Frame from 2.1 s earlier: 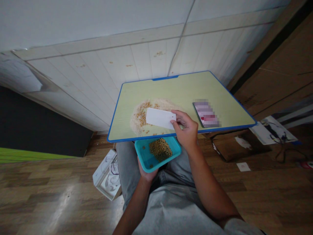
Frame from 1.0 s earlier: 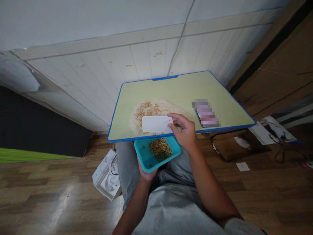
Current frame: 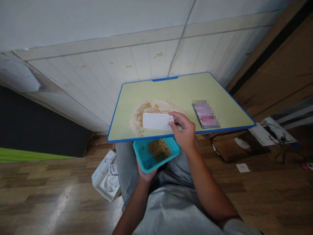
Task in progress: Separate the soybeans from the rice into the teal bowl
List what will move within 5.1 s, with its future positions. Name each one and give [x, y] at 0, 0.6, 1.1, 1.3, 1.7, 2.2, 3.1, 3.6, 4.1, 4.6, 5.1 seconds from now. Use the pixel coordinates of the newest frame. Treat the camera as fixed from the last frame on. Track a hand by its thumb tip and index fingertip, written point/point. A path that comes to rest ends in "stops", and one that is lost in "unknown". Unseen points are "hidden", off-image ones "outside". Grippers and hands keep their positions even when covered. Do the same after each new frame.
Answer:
white card: [158, 121] [153, 126] [158, 120] [156, 122] [154, 124] [153, 126] [155, 128] [178, 114] [185, 111] [192, 113] [188, 116]
right hand: [169, 123]/[166, 114] [164, 126]/[160, 118] [168, 122]/[166, 114] [167, 124]/[164, 114] [165, 125]/[162, 116] [164, 126]/[161, 118] [166, 126]/[164, 118] [188, 118]/[193, 109] [194, 117]/[200, 109] [200, 118]/[207, 110] [197, 120]/[200, 111]

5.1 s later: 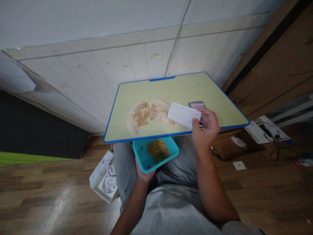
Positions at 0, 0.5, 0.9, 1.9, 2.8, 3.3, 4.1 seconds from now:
white card: [184, 115] [184, 116] [181, 118] stops

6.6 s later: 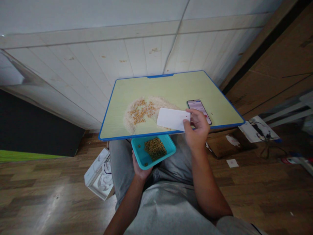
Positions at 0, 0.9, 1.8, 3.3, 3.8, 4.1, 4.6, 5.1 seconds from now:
white card: [174, 119] [176, 114] [180, 120] [183, 120] [185, 121] [186, 119] [185, 118] [183, 121]
left hand: [138, 145]/[148, 140] [135, 148]/[148, 141] [141, 149]/[150, 142] [140, 150]/[150, 144] stops
right hand: [184, 121]/[184, 112] [185, 117]/[190, 110] [191, 120]/[194, 112] [192, 118]/[196, 112] [195, 119]/[198, 112] [196, 119]/[201, 111] [194, 118]/[199, 111] [193, 119]/[196, 113]

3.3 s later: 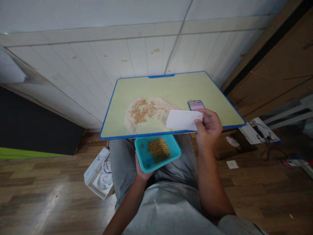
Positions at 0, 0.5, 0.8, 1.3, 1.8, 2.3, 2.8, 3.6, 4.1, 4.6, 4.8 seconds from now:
white card: [184, 120] [186, 121] [188, 119] [186, 119] [184, 121] [185, 122] [177, 122] [189, 114] [187, 117] [185, 118] [189, 116]
right hand: [194, 119]/[198, 112] [196, 120]/[200, 113] [198, 120]/[203, 112] [196, 119]/[201, 112] [195, 120]/[198, 114] [196, 121]/[199, 114] [188, 121]/[190, 114] [198, 116]/[204, 112] [198, 118]/[203, 113] [195, 119]/[199, 112] [199, 119]/[203, 112]

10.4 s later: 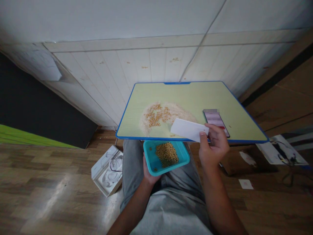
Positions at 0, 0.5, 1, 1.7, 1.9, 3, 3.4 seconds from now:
white card: [189, 130] [190, 128] [193, 126] [167, 134] [179, 127] [190, 113] [187, 112]
right hand: [200, 131]/[204, 126] [201, 129]/[205, 126] [204, 129]/[211, 126] [179, 134]/[178, 132] [190, 130]/[193, 127] [199, 117]/[203, 111] [196, 116]/[199, 110]

